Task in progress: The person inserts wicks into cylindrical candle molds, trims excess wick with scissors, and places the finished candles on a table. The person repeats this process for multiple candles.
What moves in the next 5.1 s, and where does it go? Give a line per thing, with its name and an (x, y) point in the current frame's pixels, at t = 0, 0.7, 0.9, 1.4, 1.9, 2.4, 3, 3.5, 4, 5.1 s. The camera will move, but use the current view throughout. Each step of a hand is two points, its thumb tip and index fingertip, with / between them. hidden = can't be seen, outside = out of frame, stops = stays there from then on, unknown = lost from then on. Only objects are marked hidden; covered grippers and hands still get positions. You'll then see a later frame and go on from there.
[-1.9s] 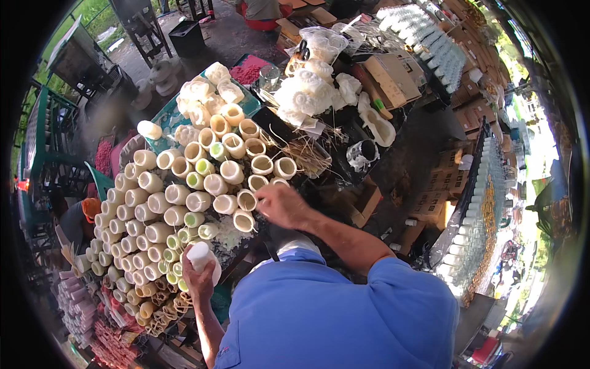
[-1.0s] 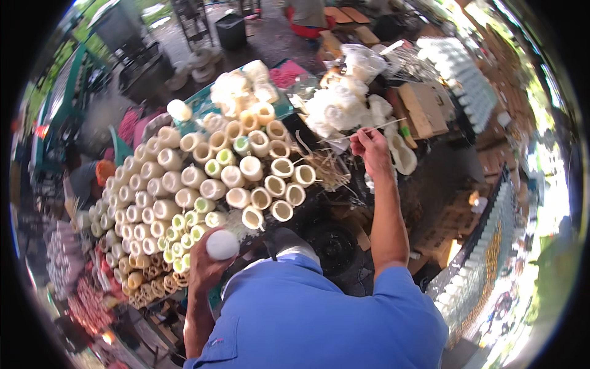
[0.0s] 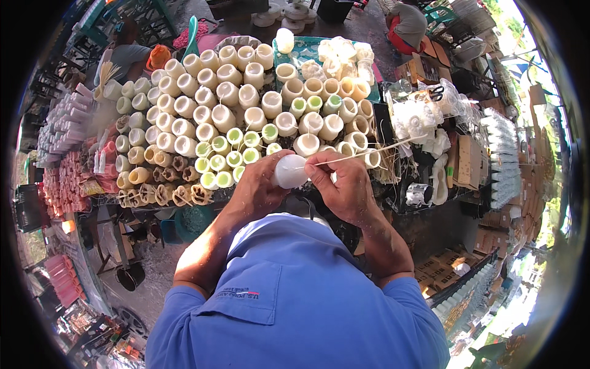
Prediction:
white cylindrical candle mold: (290, 172) (297, 170) (299, 172) (305, 180) (296, 177) (301, 176) (301, 175) (303, 174) (304, 172) (274, 143)
thin stiff white wick: (362, 153) (356, 154) (357, 154) (340, 170) (323, 186) (321, 182) (313, 176) (317, 176) hidden hidden
left hand: (293, 187)/(294, 155) (303, 193)/(300, 150) (302, 193)/(299, 152) (300, 210)/(323, 166) (301, 194)/(304, 164) (295, 188)/(301, 165) (296, 187)/(301, 160) (298, 193)/(302, 152) (301, 193)/(306, 151) (254, 122)/(280, 121)
right hand: (311, 169)/(310, 167) (307, 170)/(308, 165) (320, 167)/(320, 167) (324, 177)/(322, 165) (346, 149)/(342, 140) (332, 191)/(326, 180) (322, 188)/(320, 180) (325, 182)/(321, 176) (320, 183)/(318, 179) (311, 171)/(313, 163)

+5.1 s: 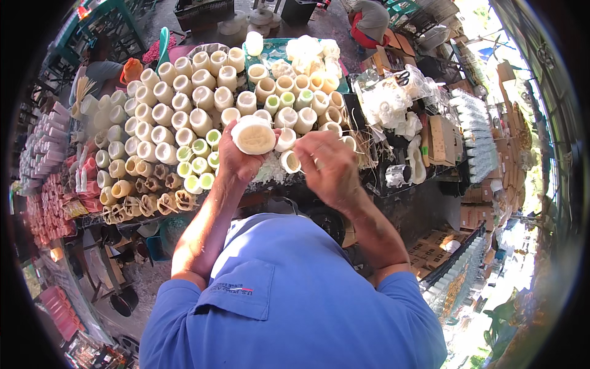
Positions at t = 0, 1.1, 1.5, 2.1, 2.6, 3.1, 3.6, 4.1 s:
white cylindrical candle mold: (254, 137) (276, 142) (264, 147) (275, 151) (297, 83) (271, 45) (270, 41) (270, 41)
thin stiff white wick: hidden hidden (242, 118) (300, 172) hidden hidden hidden hidden
left hand: (233, 118)/(257, 116) (252, 129)/(253, 112) (245, 135)/(241, 116) (256, 145)/(257, 142) (271, 122)/(259, 110) (233, 175)/(221, 162) (231, 177)/(218, 164) (253, 160)/(244, 142)
right hand: (295, 152)/(296, 144) (285, 153)/(285, 133) (285, 168)/(282, 152) (302, 165)/(299, 165) (295, 93)/(299, 85) (265, 48)/(265, 42) (295, 47)/(303, 37) (320, 50)/(311, 49)

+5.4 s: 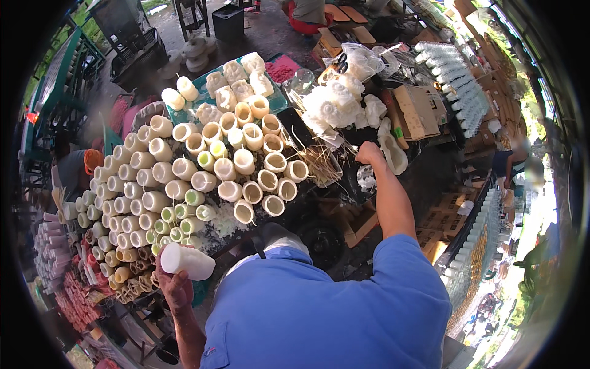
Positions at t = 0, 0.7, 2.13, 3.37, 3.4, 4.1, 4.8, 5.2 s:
white cylindrical candle mold: (187, 262) (189, 269) (197, 281) (196, 290) (196, 290) (197, 283) (178, 290) (175, 235)
thin stiff white wick: hidden (350, 138) (258, 255) (243, 276) (242, 277) (220, 263) (210, 242) (207, 235)
left hand: (182, 275)/(171, 243) (181, 280)/(176, 252) (222, 276)/(210, 255) (229, 280)/(208, 250) (229, 280)/(207, 249) (231, 273)/(211, 242) (215, 249)/(202, 233) (166, 202)/(183, 192)
right hand: (359, 157)/(364, 154) (367, 145)/(367, 144) (223, 272)/(216, 267) (211, 279)/(213, 273) (211, 279)/(213, 273) (217, 269)/(219, 259) (214, 271)/(209, 257) (212, 250)/(203, 224)

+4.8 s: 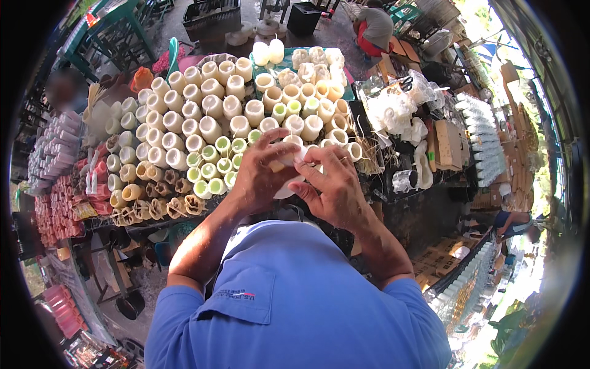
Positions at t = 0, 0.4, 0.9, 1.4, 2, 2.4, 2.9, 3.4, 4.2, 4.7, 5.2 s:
white cylindrical candle mold: (288, 168) (263, 141) (274, 144) (288, 117) (273, 58) (267, 67) stops
white cylindrical candle mold: (301, 58) (301, 58) (301, 58) (301, 58) (301, 58) (301, 58) (301, 58) (302, 57) (265, 164) (249, 180) (254, 175)
thin stiff white wick: (283, 169) (270, 168) (302, 148) hidden hidden hidden hidden hidden hidden hidden hidden
left hand: (298, 168)/(294, 149) (245, 122)/(266, 121) (251, 150)/(264, 148) (269, 143)/(274, 139) (260, 149)/(259, 146) (255, 155)/(253, 153) (256, 151)/(254, 149) (268, 163)/(264, 159) (268, 187)/(263, 172) (242, 183)/(238, 169) (230, 181)/(231, 161)
right hand: (298, 183)/(302, 167) (285, 175)/(295, 144) (277, 165)/(294, 137) (284, 137)/(293, 122) (266, 71)/(277, 61) (259, 84)/(273, 72) (281, 74)/(285, 69) (301, 55)/(305, 49) (269, 185)/(272, 168) (383, 176)/(384, 177) (387, 170)/(386, 172)

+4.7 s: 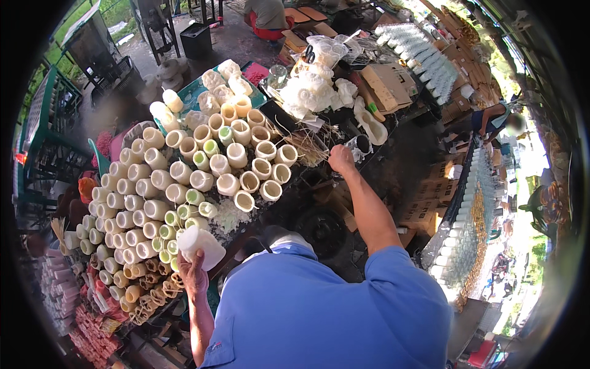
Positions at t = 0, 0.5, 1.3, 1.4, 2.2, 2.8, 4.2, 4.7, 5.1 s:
white cylindrical candle mold: (200, 247) (196, 247) (216, 240) (213, 244) (214, 228) (212, 243) (210, 253) (212, 244) (209, 241)
thin stiff white wick: hidden hidden (315, 142) (313, 139) (349, 109) (247, 195) (228, 219) (224, 229) (214, 219)
left hand: (199, 250)/(191, 236) (184, 260)/(179, 238) (211, 245)/(200, 223) (209, 248)/(197, 228) (229, 234)/(214, 221) (230, 248)/(206, 226) (232, 253)/(202, 232) (238, 249)/(205, 221) (238, 244)/(205, 215)
right hand: (332, 156)/(335, 156) (335, 145)/(336, 147) (322, 146)/(323, 148) (319, 144)/(320, 145) (340, 118)/(340, 118) (217, 232)/(214, 228) (217, 236)/(218, 229) (212, 246)/(215, 238) (213, 230)/(215, 222)

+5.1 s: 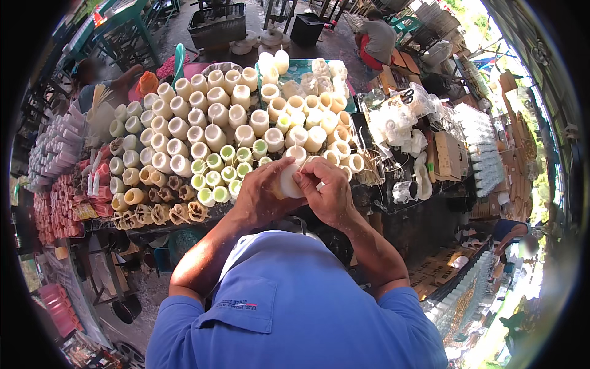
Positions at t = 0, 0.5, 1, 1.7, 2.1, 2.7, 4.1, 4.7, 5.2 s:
white cylindrical candle mold: (291, 181) (269, 158) (252, 162) (301, 128) (316, 61) (296, 61) stops
white cylindrical candle mold: (320, 67) (320, 67) (320, 67) (320, 67) (320, 67) (320, 67) (235, 196) (231, 205) (233, 204)
thin stiff white wick: (302, 167) (298, 170) (267, 177) (322, 144) hidden hidden hidden hidden hidden
thin stiff white wick: hidden hidden hidden hidden hidden hidden hidden (373, 169) (359, 157)
left hand: (304, 202)/(293, 160) (243, 137)/(260, 135) (227, 146)/(253, 141) (276, 146)/(273, 140) (283, 135)/(268, 119) (262, 166)/(251, 157) (258, 186)/(249, 173) (259, 205)/(248, 189) (274, 195)/(259, 179)
right hand: (296, 175)/(300, 171) (292, 189)/(295, 179) (262, 194)/(277, 158) (287, 145)/(295, 134) (308, 73)/(317, 71) (286, 75)/(299, 67) (269, 207)/(272, 181) (377, 180)/(377, 180) (364, 171)/(367, 172)

